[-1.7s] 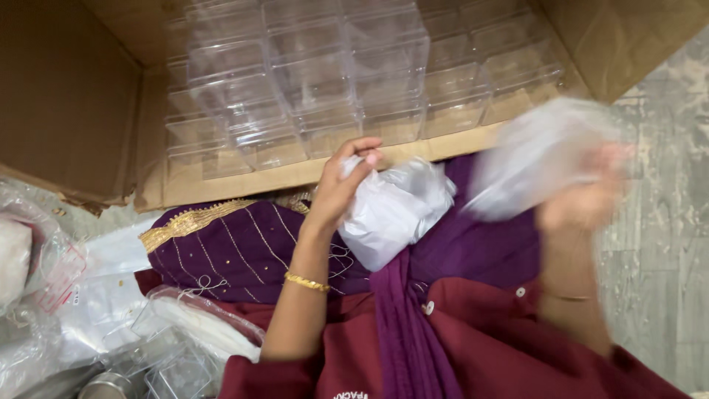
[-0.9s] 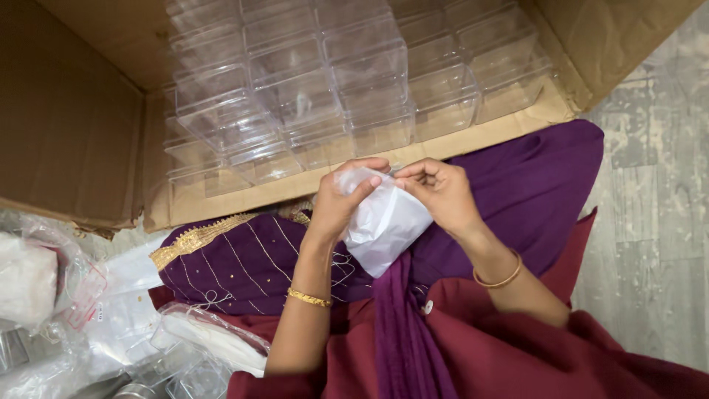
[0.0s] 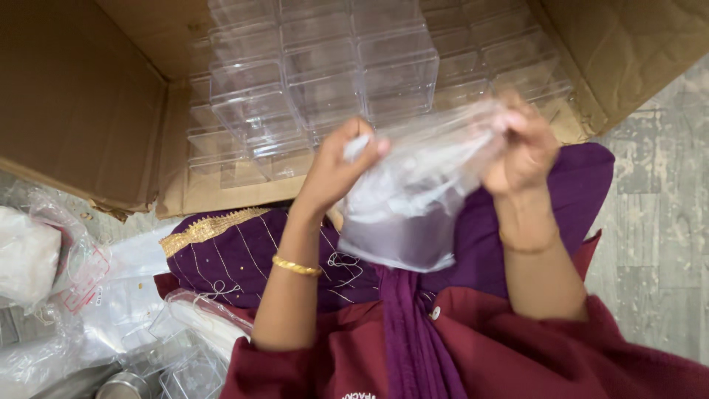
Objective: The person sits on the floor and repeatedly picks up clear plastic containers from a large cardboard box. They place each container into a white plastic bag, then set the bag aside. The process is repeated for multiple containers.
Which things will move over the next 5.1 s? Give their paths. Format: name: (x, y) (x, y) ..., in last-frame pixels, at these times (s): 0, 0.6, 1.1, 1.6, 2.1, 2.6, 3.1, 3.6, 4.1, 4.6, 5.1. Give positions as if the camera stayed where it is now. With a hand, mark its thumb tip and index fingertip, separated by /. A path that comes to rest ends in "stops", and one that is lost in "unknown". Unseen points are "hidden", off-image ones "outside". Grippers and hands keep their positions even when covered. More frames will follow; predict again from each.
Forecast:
bunch of white plastic bags: (371, 199) (354, 221) (393, 229) (400, 222) (403, 229) (411, 230) (391, 220) (400, 230) (393, 231) (389, 232) (413, 200)
translucent plastic bag: (415, 188) (423, 190) (564, 170) (699, 91) (699, 91) (699, 91) hidden hidden hidden hidden hidden
clear plastic container: (399, 113) (407, 133) (581, 161) (699, 91) (699, 91) (699, 91) hidden hidden hidden hidden hidden
translucent plastic bag: hidden hidden hidden hidden hidden hidden (451, 205) (463, 217) (512, 167) (503, 155) (517, 261)
clear plastic container: (463, 94) (463, 94) (463, 94) (463, 94) (463, 94) (463, 94) (463, 94) (507, 182) (552, 192) (547, 174) (592, 235)
left hand: (373, 141)/(365, 140) (370, 128)/(376, 122) (428, 157)/(431, 148) (417, 149)/(432, 157) (438, 173)/(434, 170) (437, 169)/(425, 179) (427, 147)/(415, 144) (430, 163)/(436, 151) (414, 168)/(420, 158) (411, 161)/(409, 150) (500, 191)/(525, 177)
right hand: (494, 117)/(493, 127) (449, 111)/(443, 105) (659, 176)/(612, 148) outside (449, 186)/(447, 176) (464, 174)/(459, 169) (498, 139)/(493, 135) (510, 172)/(509, 160) (494, 168)/(487, 156) (490, 156)/(483, 146) (538, 217)/(509, 203)

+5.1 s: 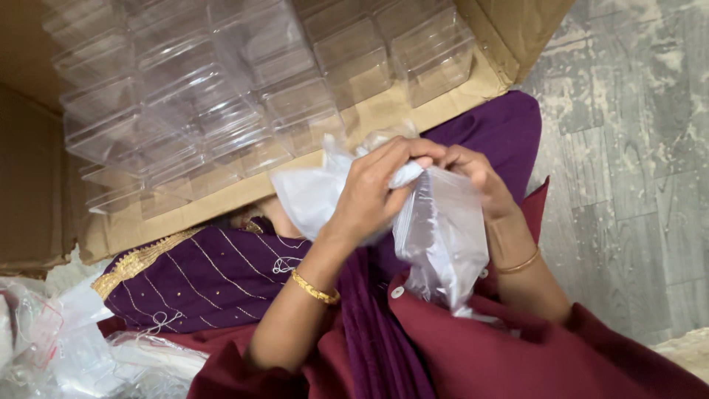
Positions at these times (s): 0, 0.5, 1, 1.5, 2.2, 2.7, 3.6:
bunch of white plastic bags: (321, 194) (381, 202) (394, 196) (369, 185) (346, 201) (393, 187) (383, 202)
translucent plastic bag: (441, 233) (604, 122) hidden hidden hidden hidden hidden
clear plastic container: (441, 216) (607, 123) hidden hidden hidden hidden hidden
translucent plastic bag: hidden hidden hidden (437, 173) (455, 170) (606, 95) hidden
clear plastic container: hidden (363, 76) (363, 76) (363, 76) (432, 136) (608, 103) hidden
left hand: (409, 165)/(426, 146) (415, 122)/(424, 120) (425, 131)/(434, 123) (402, 116)/(395, 132) (397, 116)/(403, 115) (447, 134)/(453, 115) (394, 148)/(389, 137)
right hand: (456, 183)/(431, 172) (643, 126)/(636, 132) (437, 154)/(434, 141) (548, 109)/(526, 130) (468, 110)/(465, 103) (619, 118)/(617, 107) (429, 145)/(423, 137)

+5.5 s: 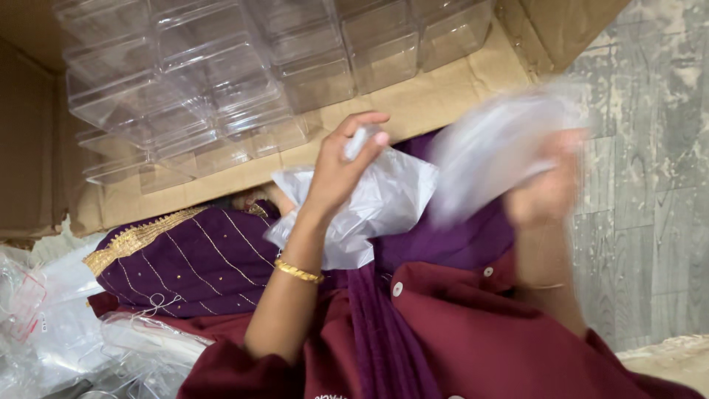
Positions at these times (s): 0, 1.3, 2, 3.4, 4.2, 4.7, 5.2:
bunch of white plastic bags: (360, 205) (324, 221) (263, 196) (344, 211) (293, 219) (269, 206) (280, 217)
translucent plastic bag: hidden (332, 205) (290, 165) (617, 43) stops
clear plastic container: hidden (260, 127) (269, 120) (617, 43) stops
translucent plastic bag: hidden hidden hidden hidden (305, 201) (313, 195) (333, 209)
clear plastic container: hidden hidden hidden (256, 136) (256, 136) (283, 142) (329, 179)
left hand: (383, 139)/(386, 128) (279, 149)/(286, 151) (223, 126)/(231, 114) (348, 164)/(362, 143) (273, 161)/(265, 165) (258, 159)/(229, 117) (290, 170)/(296, 160)
right hand: (568, 141)/(530, 120) (391, 135)/(387, 161) (318, 84)/(308, 75) (398, 155)/(403, 123) (359, 129)/(354, 134) (339, 130)/(313, 98) (372, 148)/(362, 141)

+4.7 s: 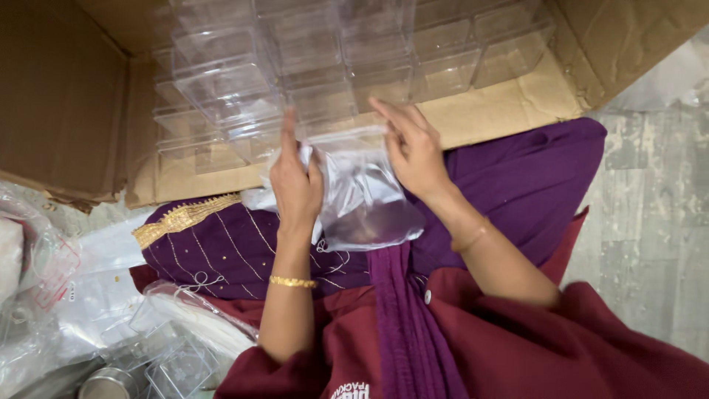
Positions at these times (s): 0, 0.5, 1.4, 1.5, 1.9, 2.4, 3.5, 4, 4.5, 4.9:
bunch of white plastic bags: (316, 199) (323, 212) (383, 208) (383, 209) (388, 204) (370, 210) (250, 192) (258, 181) (234, 206) (305, 224)
translucent plastic bag: (368, 191) (380, 207) (677, 148) (646, 143) (703, 59) (703, 59) hidden hidden hidden hidden
clear plastic container: (341, 139) (376, 179) (684, 149) (653, 141) hidden hidden hidden hidden hidden hidden
translucent plastic bag: hidden hidden hidden hidden hidden (402, 185) (298, 144) (450, 196) (646, 105) (664, 86)
clear plastic container: hidden hidden hidden hidden hidden hidden (277, 125) (453, 189) (647, 105) hidden
left hand: (310, 154)/(292, 110) (337, 167)/(344, 158) (402, 162)/(409, 143) (406, 162)/(415, 148) (403, 153)/(409, 144) (379, 156)/(379, 172) (227, 128)/(235, 128) (231, 140)/(219, 118) (237, 162)/(222, 125) (297, 156)/(316, 148)
right hand: (393, 133)/(375, 100) (418, 155)/(409, 147) outside (704, 152)/(694, 142) (596, 118)/(603, 97) (412, 156)/(408, 157) (305, 94)/(301, 93) (512, 146)/(472, 145) (679, 108)/(656, 108) (466, 146)/(446, 137)

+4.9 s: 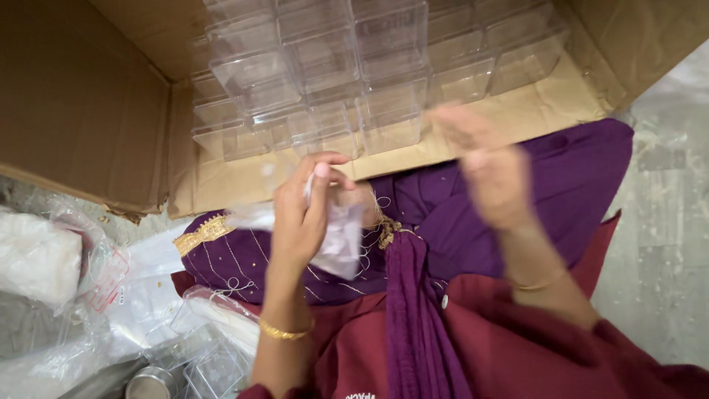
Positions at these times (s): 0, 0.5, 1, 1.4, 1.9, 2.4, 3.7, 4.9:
bunch of white plastic bags: (327, 231) (370, 228) (376, 222) (382, 230) (330, 206) (335, 228) (390, 213) (335, 224)
translucent plastic bag: hidden hidden hidden (400, 204) (399, 174) (441, 205) (705, 52) hidden
clear plastic container: (393, 122) (393, 122) (393, 122) (393, 122) (393, 109) (415, 179) hidden hidden
clear plastic container: (327, 133) (327, 133) (327, 133) (327, 133) (327, 133) (327, 133) (327, 133) (354, 177)
left hand: (319, 167)/(337, 159) (328, 150)/(357, 152) (378, 165)/(372, 161) (377, 166)/(383, 183) (357, 144)/(356, 117) (376, 165)/(376, 153) (420, 164)/(421, 161) (317, 174)/(323, 170)
right hand: (481, 152)/(462, 144) (410, 177)/(394, 166) (410, 170)/(408, 162) (418, 161)/(410, 168) (432, 107)/(416, 84) (437, 160)/(432, 146) (449, 175)/(454, 151) (385, 151)/(382, 145)

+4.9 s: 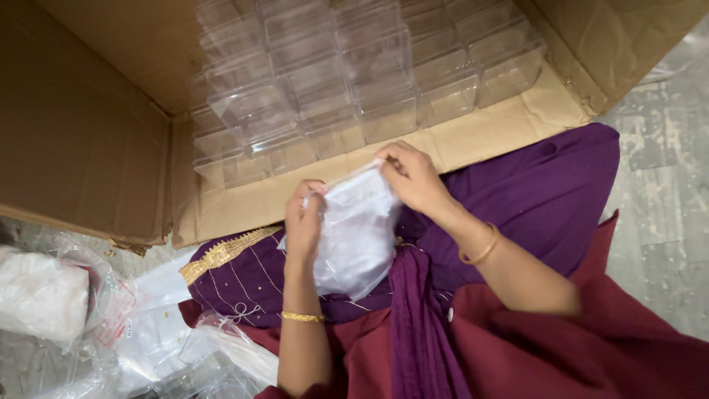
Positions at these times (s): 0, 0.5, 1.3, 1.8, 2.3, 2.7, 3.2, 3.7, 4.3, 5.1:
bunch of white plastic bags: (338, 242) (320, 232) (392, 231) (386, 234) (363, 187) (374, 202) (360, 227) (429, 212) stops
translucent plastic bag: (357, 227) (387, 269) (690, 59) (690, 59) (690, 59) (690, 59) (690, 59) hidden hidden hidden
clear plastic container: (354, 194) (390, 280) hidden hidden hidden hidden hidden hidden hidden hidden
translucent plastic bag: hidden hidden hidden (413, 210) (455, 162) (464, 199) (451, 229) (682, 129) (682, 60) (682, 60)
clear plastic container: (446, 98) (446, 98) (446, 98) (446, 98) (446, 98) (456, 143) (445, 190) (694, 136) (682, 60) (682, 60)
left hand: (317, 193)/(323, 189) (371, 174)/(374, 168) (391, 161)/(402, 167) (400, 172)/(404, 179) (410, 124)/(406, 111) (408, 146)/(414, 128) (405, 174)/(413, 170) (457, 167)/(459, 152) (456, 165)/(461, 155) (437, 141)/(443, 151)
right hand: (383, 166)/(380, 161) (402, 234)/(384, 240) (499, 153)/(504, 131) (425, 179)/(417, 176) (487, 88)/(480, 81) (497, 137)/(490, 121) (472, 166)/(459, 170) outside (520, 155)/(533, 122) (516, 146)/(505, 165)

